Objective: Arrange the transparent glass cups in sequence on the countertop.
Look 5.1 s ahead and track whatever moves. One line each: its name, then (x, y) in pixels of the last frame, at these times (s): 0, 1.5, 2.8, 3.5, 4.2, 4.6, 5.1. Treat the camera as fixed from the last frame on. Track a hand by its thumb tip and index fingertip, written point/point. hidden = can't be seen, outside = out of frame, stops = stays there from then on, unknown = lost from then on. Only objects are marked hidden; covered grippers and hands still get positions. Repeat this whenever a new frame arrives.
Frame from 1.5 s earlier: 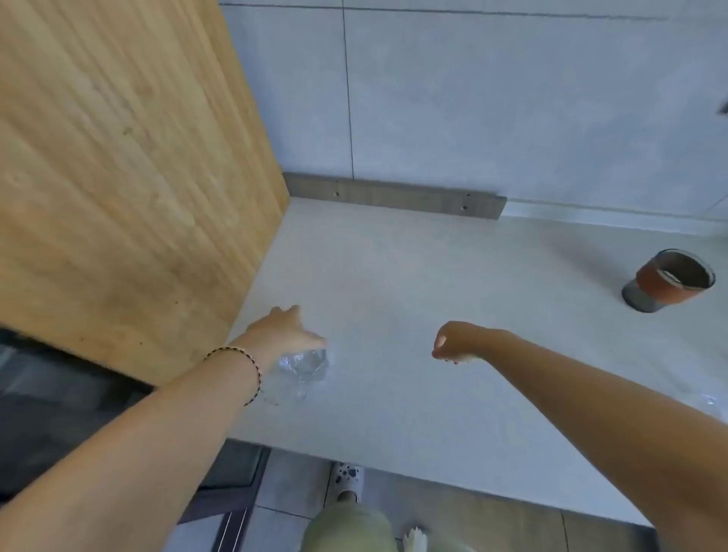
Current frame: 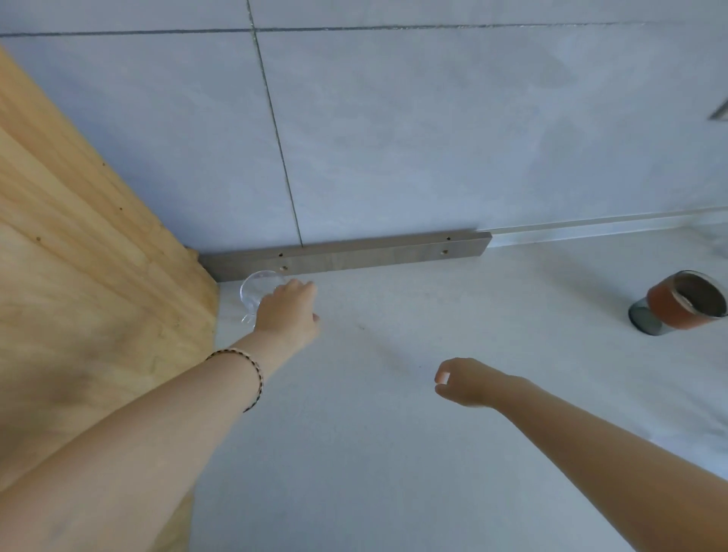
clear glass mug: hidden (451, 346) (353, 286) stops
faceted clear glass mug: hidden hidden outside outside (454, 294) (431, 281) (434, 282)
left hand: (310, 311)/(309, 294) (295, 419)/(295, 426) (467, 389)/(467, 395) (544, 427)/(547, 433) (351, 392)/(357, 394) (358, 366)/(364, 367) (464, 380)/(476, 382)
right hand: (437, 381)/(435, 378) (455, 378)/(443, 316) (624, 398)/(610, 381) outside (439, 303)/(455, 267) (418, 287)/(443, 255) (596, 331)/(585, 309)

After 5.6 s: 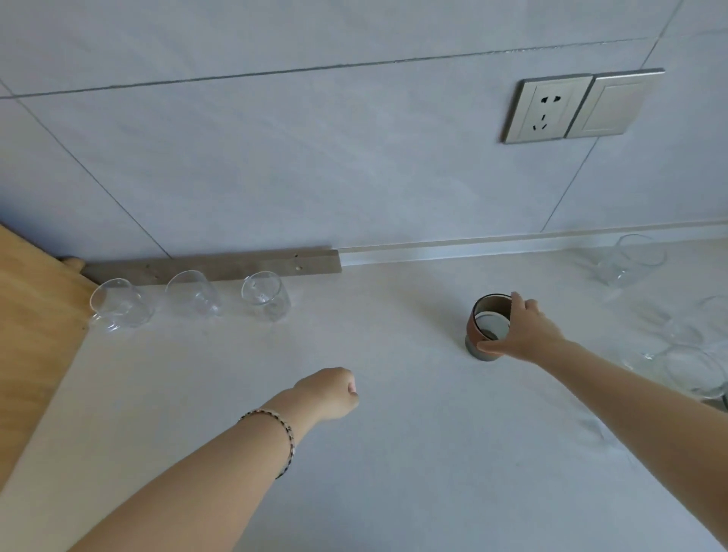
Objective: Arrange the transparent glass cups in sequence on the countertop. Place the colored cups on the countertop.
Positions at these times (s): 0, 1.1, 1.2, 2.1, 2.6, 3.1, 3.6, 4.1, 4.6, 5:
smoky glass with orange band: (491, 327) (340, 284) stops
round clear glass mug: hidden hidden hidden (627, 421) (544, 421) (215, 421) (102, 364) (90, 376) stops
left hand: (347, 392)/(348, 399) (237, 382)/(230, 383) (247, 378)/(242, 380) (431, 441)/(431, 448) (320, 452)/(320, 455) (67, 473)/(53, 481) (22, 474)/(21, 484) (64, 471)/(46, 475) (302, 414)/(300, 419) (469, 430)/(473, 437)
right hand: (476, 345)/(512, 294) (320, 299)/(362, 267) (346, 336)/(376, 300) (611, 422)/(669, 395) (531, 450)/(548, 388) (179, 450)/(219, 386) (73, 389)/(111, 344) (134, 419)/(164, 399) (420, 454)/(429, 441) (702, 428)/(698, 406)

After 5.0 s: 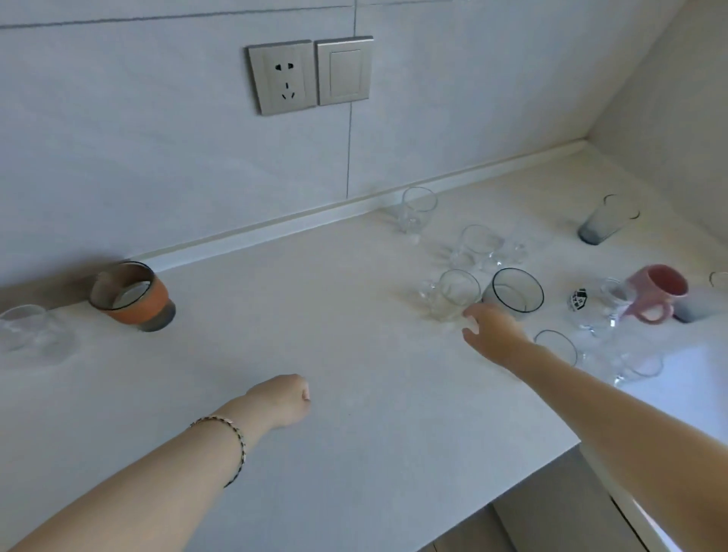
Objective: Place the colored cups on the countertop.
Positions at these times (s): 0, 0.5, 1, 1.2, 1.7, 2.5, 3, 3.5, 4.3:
wide smoky gray glass: (513, 295) (505, 302) (380, 324) (218, 388) outside outside stops
small glass with red lettering: (553, 351) (553, 351) (553, 351) (553, 351) (553, 351) (553, 351) (553, 351) (536, 358) (196, 402)
left hand: (298, 400)/(301, 405) (300, 389)/(299, 393) (173, 434)/(175, 439) outside outside outside (184, 441)/(182, 448) (328, 412)/(330, 420) (4, 523)/outside
right hand: (465, 330)/(464, 313) (490, 314)/(514, 270) (358, 352)/(360, 283) (178, 431)/(187, 345) outside (29, 488)/(57, 466) (356, 412)/(358, 401) (528, 371)/(530, 328) (169, 422)/(173, 370)

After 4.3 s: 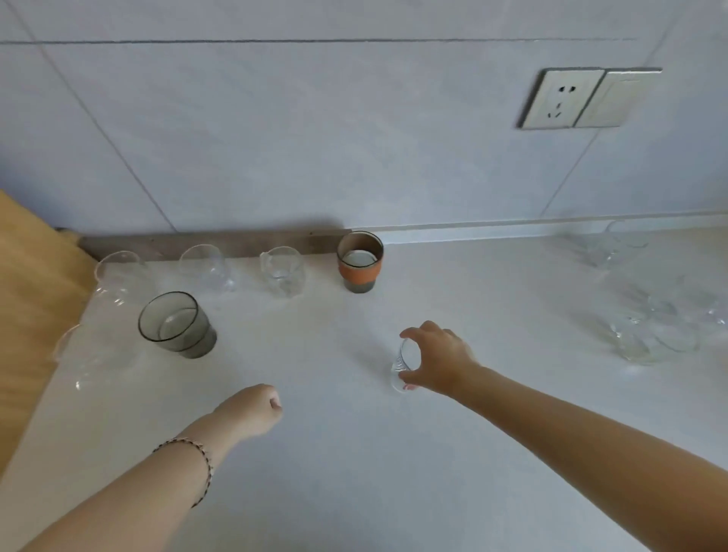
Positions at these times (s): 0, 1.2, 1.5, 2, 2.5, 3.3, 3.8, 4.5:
small glass with red lettering: (409, 363) (271, 322) stops
thick clear glass mug: (653, 339) (653, 339) (653, 339) (643, 337) (582, 355) (348, 317) (354, 321) (354, 321)
left hand: (269, 405)/(272, 406) (356, 383)/(358, 390) (489, 381)/(491, 388) (515, 374)/(516, 382) (441, 387)/(446, 393) (243, 416)/(240, 418) (333, 394)/(335, 399) (548, 351)/(558, 356)
right hand: (398, 372)/(398, 330) (473, 391)/(476, 382) (630, 401)/(623, 390) (665, 366)/(654, 306) (584, 383)/(581, 330) (339, 341)/(359, 295) (434, 388)/(437, 375) (691, 298)/(707, 262)

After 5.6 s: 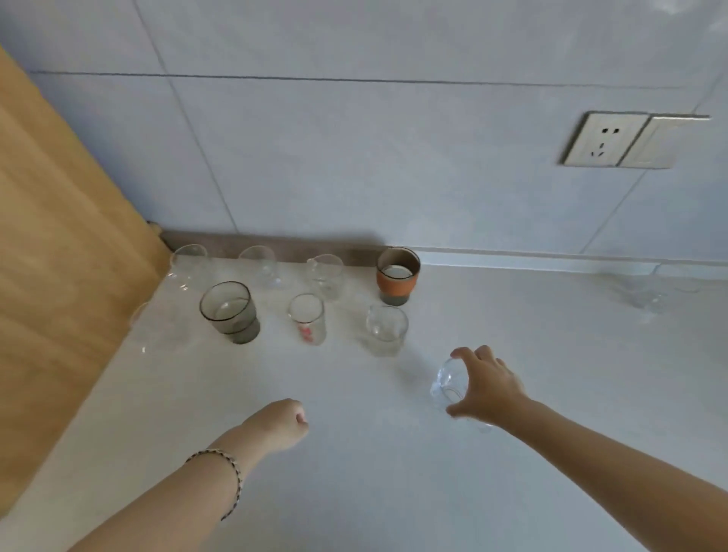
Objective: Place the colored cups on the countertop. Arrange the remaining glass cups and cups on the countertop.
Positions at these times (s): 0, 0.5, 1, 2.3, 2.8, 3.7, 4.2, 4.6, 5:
clear glass mug: (456, 386) (199, 400) (129, 382) hidden hidden hidden (122, 387) stops
clear glass mug: (660, 289) (660, 289) (660, 289) (660, 289) (656, 289) (481, 354) (234, 426) (214, 378) (207, 373)
left hand: (298, 418)/(296, 426) (86, 459)/(81, 470) (73, 473)/(73, 482) (630, 348)/(628, 352) (650, 309)/(637, 307) (462, 378)/(467, 383) (218, 455)/(219, 464) (199, 404)/(201, 411) (194, 399)/(199, 398)
right hand: (444, 410)/(449, 354) (154, 430)/(184, 368) (90, 408)/(135, 359) outside outside/(726, 374) (606, 408)/(600, 402) (382, 421)/(388, 407) (354, 441)/(360, 428) (369, 455)/(377, 442)

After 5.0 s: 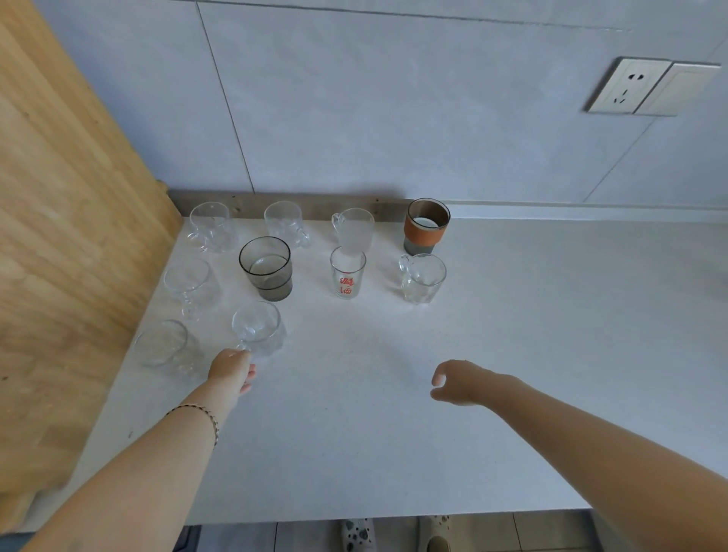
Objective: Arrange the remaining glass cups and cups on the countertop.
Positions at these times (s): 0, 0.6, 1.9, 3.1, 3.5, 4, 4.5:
glass mug with black logo: outside outside outside (367, 336) (327, 334) stops
left hand: (247, 354)/(251, 353) (445, 370)/(443, 382) (690, 346)/(704, 352) (300, 397)/(306, 395) (300, 405)/(305, 407) (465, 372)/(469, 378) (681, 389)/(701, 395)
right hand: (433, 386)/(432, 377) (531, 396)/(527, 388) outside (366, 348)/(363, 307) (344, 347)/(342, 297) (555, 387)/(545, 378) outside

